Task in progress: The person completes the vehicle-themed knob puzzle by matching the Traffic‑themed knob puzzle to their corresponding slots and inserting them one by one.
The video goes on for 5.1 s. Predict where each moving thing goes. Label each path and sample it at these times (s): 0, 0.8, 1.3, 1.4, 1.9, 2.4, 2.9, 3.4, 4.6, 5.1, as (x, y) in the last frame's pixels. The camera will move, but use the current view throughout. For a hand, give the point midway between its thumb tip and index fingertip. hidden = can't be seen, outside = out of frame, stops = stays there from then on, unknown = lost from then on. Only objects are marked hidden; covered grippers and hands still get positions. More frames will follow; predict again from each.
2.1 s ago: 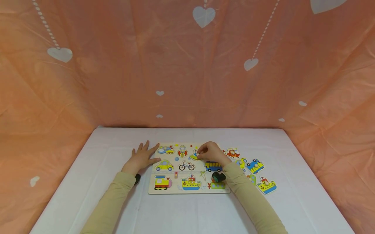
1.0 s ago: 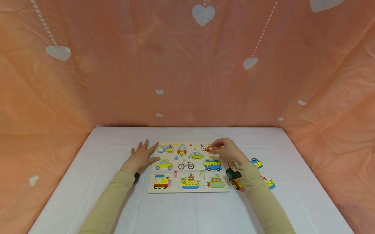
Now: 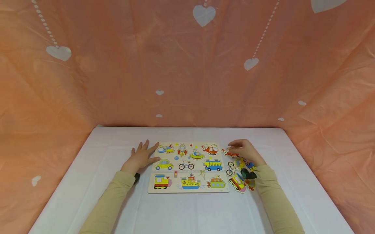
red helicopter puzzle piece: (231, 153) (231, 152) (231, 152) (231, 152) (231, 152) (230, 151) (225, 149) (216, 149) (210, 150) (210, 149)
right hand: (227, 148) (229, 150) (229, 151) (229, 152) (229, 152) (228, 150) (223, 148) (215, 147) (207, 149) (207, 149)

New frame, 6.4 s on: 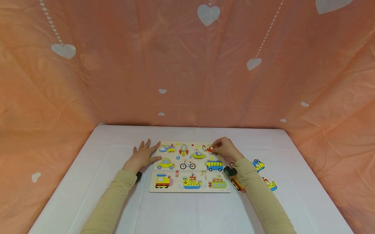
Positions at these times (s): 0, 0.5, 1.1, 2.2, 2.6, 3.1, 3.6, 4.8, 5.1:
yellow car puzzle piece: (241, 165) (241, 165) (241, 165) (241, 165) (241, 165) (242, 165) (242, 166) (237, 159) (229, 158)
right hand: (209, 149) (209, 149) (218, 149) (239, 157) (240, 161) (240, 163) (239, 164) (238, 157) (229, 156)

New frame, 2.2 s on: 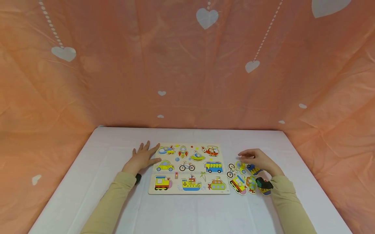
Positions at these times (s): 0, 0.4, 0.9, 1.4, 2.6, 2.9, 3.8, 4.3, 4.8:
yellow car puzzle piece: (241, 166) (241, 166) (241, 167) (241, 167) (237, 161) (228, 159) (202, 156) (190, 159) (182, 160)
right hand: (238, 159) (239, 163) (239, 164) (238, 165) (237, 159) (228, 157) (204, 155) (190, 157) (182, 159)

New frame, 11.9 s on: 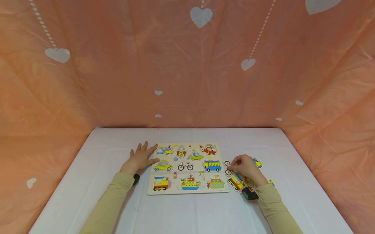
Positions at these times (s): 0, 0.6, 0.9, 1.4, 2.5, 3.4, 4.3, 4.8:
bicycle puzzle piece: (229, 168) (229, 166) (229, 167) (229, 167) (220, 162) (199, 161) (189, 166) (186, 167)
right hand: (228, 168) (228, 165) (228, 166) (227, 165) (217, 160) (196, 160) (185, 165) (183, 165)

